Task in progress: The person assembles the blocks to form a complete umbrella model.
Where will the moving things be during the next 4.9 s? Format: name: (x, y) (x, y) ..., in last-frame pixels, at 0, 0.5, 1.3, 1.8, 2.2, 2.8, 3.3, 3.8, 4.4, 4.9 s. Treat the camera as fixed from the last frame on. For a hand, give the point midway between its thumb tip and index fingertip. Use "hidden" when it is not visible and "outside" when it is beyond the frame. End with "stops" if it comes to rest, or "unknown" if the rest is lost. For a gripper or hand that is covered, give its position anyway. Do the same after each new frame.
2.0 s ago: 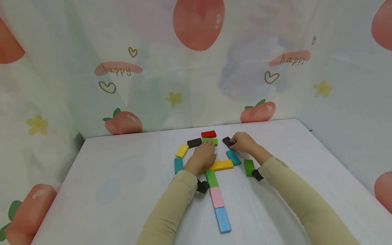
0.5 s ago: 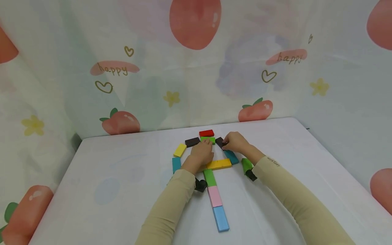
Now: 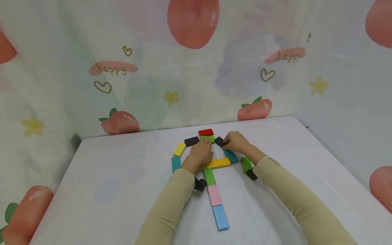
right hand: (230, 146) (232, 145) (232, 145) (231, 145) (238, 146) (238, 153) stops

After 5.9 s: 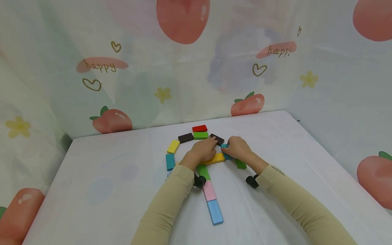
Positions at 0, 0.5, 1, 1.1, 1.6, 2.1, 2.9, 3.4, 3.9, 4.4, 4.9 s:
long green block: (241, 164) (241, 164) (241, 164) (241, 164) (241, 160) (241, 161) (245, 174) (247, 191) (246, 200) (246, 207) (242, 218)
left hand: (223, 145) (221, 144) (216, 159) (217, 164) (220, 194) (220, 211) (219, 215) unknown
right hand: (233, 149) (233, 145) (241, 150) (243, 151) (247, 156) (247, 159) (250, 172) (251, 189) (249, 195) (249, 207) (246, 218)

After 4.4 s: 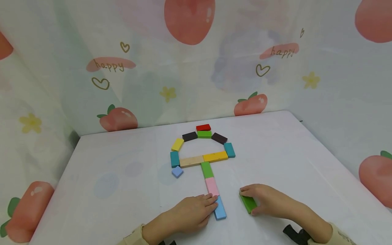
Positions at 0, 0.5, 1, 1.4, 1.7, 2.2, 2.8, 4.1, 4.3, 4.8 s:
long green block: (249, 203) (245, 214) (242, 223) (239, 229) (236, 233) (234, 236) (232, 236) (225, 234) stops
right hand: (251, 203) (248, 214) (244, 224) (240, 231) (237, 233) (234, 238) (234, 240) (227, 235) stops

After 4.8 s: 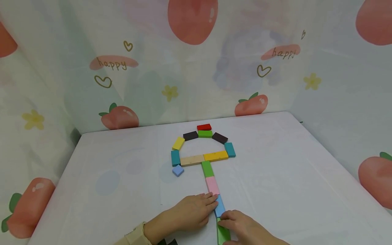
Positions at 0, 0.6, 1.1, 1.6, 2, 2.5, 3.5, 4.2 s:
right hand: (226, 232) (226, 232) (225, 233) (224, 233) (224, 233) (226, 222) (220, 187) (217, 186)

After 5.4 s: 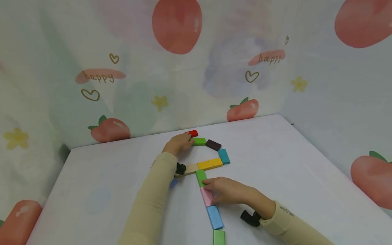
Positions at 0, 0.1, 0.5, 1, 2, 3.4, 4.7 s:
red block: (192, 133) (190, 133) (173, 135) (159, 142) (149, 158) (155, 188) (162, 199)
left hand: (200, 138) (197, 138) (180, 139) (165, 148) (157, 165) (162, 190) (170, 199)
right hand: (212, 196) (212, 196) (212, 196) (212, 195) (217, 210) (218, 217) unknown

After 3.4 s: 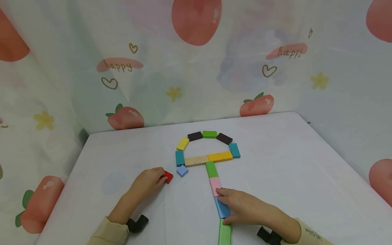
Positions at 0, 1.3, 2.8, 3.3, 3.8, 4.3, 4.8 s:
red block: (167, 176) (173, 187) (196, 215) (192, 211) (199, 229) (196, 226) (198, 229)
left hand: (173, 179) (181, 188) (205, 216) (211, 229) (214, 237) outside outside

